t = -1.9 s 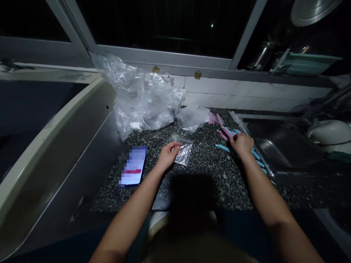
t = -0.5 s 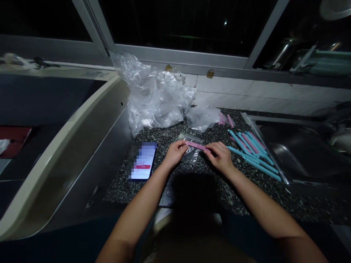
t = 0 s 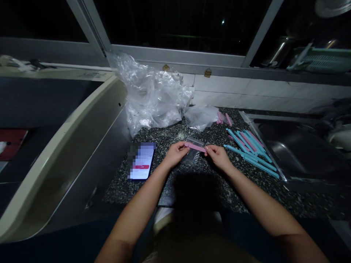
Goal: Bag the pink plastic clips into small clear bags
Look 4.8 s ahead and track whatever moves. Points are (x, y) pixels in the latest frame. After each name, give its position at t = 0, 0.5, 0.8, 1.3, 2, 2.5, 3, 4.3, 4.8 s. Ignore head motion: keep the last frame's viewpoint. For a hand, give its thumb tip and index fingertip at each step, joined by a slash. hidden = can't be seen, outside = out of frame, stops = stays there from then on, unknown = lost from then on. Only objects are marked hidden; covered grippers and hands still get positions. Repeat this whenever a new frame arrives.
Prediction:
pink plastic clip: (196, 148) (195, 148) (194, 147) (195, 147) (194, 148) (194, 148) (193, 147) (205, 145) (193, 147)
small folded clear bag: (194, 152) (191, 153) (189, 152) (191, 152) (192, 154) (190, 156) (190, 156) (186, 152) hidden
left hand: (192, 149)/(192, 146) (188, 144)/(187, 146) (187, 143)/(185, 146) (186, 140)/(188, 152) (188, 141)/(188, 153) (186, 139)/(188, 149) (185, 139)/(186, 148) (177, 136)/(180, 145) unknown
right hand: (204, 147)/(205, 155) (210, 142)/(202, 147) (210, 145)/(207, 145) (201, 152)/(200, 149) (201, 152)/(200, 149) (201, 153)/(199, 149) (201, 153)/(199, 149) (207, 146)/(207, 144) (194, 147)/(193, 146)

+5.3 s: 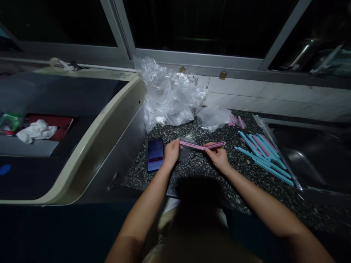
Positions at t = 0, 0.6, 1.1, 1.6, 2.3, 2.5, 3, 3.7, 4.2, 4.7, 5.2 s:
pink plastic clip: (203, 148) (203, 157) (220, 150) (218, 151) (216, 151) (215, 152) (213, 153) (213, 151) (204, 148) stops
small folded clear bag: hidden (187, 161) (197, 153) (198, 154) (201, 158) stops
right hand: (204, 149)/(204, 147) (205, 158)/(206, 156) (220, 152)/(220, 150) (217, 152)/(217, 151) (216, 152)/(215, 151) (215, 153)/(214, 153) (214, 154)/(212, 154) (216, 155)/(216, 154) (215, 154)/(213, 151) stops

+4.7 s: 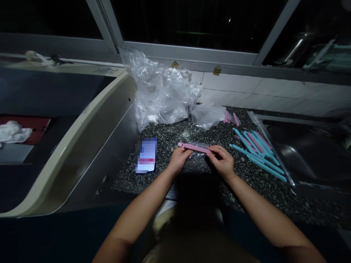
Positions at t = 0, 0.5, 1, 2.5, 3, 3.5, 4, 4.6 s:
right hand: (208, 153)/(207, 150) (207, 152)/(206, 148) (208, 152)/(207, 151) (197, 157)/(197, 156) (197, 157)/(197, 157) (197, 157)/(198, 157) (196, 157)/(197, 158) (202, 151)/(202, 151)

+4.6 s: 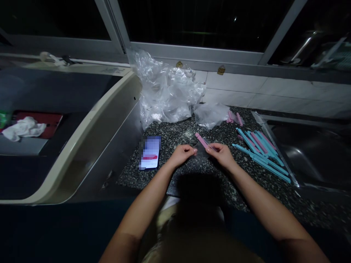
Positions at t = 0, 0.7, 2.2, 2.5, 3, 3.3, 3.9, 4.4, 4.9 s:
pink plastic clip: (203, 142) (200, 147) (198, 145) (198, 146) (224, 126) (239, 119) stops
small folded clear bag: (201, 153) (198, 156) (197, 154) (197, 154) (219, 134) (232, 125) (233, 122) hidden hidden
left hand: (199, 151)/(195, 155) (199, 150)/(197, 147) (192, 143)/(190, 145) (194, 141)/(191, 145) (213, 136)/(213, 136) (226, 128)/(223, 123) (229, 128)/(226, 122) (194, 144)/(191, 138) (163, 147)/(156, 136)
right hand: (205, 150)/(204, 149) (204, 152)/(202, 151) (206, 148)/(205, 146) (206, 150)/(207, 149) (229, 134)/(231, 135) (242, 127)/(244, 129) (237, 124)/(241, 126) (233, 125)/(235, 125) (218, 131)/(219, 132)

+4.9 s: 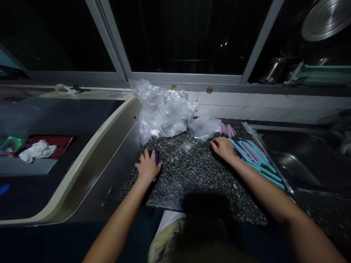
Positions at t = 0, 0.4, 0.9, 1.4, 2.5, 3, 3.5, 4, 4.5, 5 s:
clear plastic bag: hidden hidden hidden (160, 111) (199, 161) (205, 169) (203, 170) (199, 167) (199, 162) (199, 175)
left hand: (161, 161)/(155, 151) (158, 160)/(157, 149) (165, 144)/(165, 139) (149, 100)/(149, 102) (177, 159)/(177, 159) (185, 153)/(184, 155) (187, 149)/(187, 146) (181, 144)/(182, 146) (174, 180)/(181, 178) (180, 200)/(180, 195)
right hand: (211, 142)/(213, 143) (207, 139)/(209, 140) (208, 129)/(210, 122) (176, 118)/(176, 117) (215, 166)/(218, 168) (220, 160)/(225, 164) (206, 151)/(208, 152) (207, 144)/(206, 146) (233, 177)/(226, 176) (224, 184)/(223, 183)

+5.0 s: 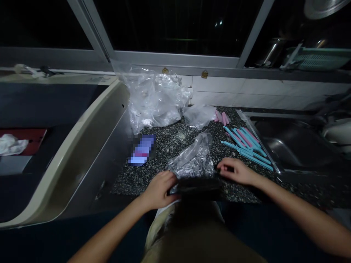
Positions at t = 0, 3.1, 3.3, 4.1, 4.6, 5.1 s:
clear plastic bag: (195, 162) (193, 155) (194, 156) (194, 159) (194, 147) (194, 150)
left hand: (177, 188)/(177, 183) (182, 188)/(181, 178) (177, 179)/(178, 180) (185, 154)/(190, 160) (178, 151)/(175, 153) (176, 153)/(172, 151)
right hand: (220, 169)/(218, 168) (213, 168)/(208, 164) (216, 195)/(210, 177) (218, 174)/(217, 177) (205, 137)/(207, 141) (209, 135)/(210, 134)

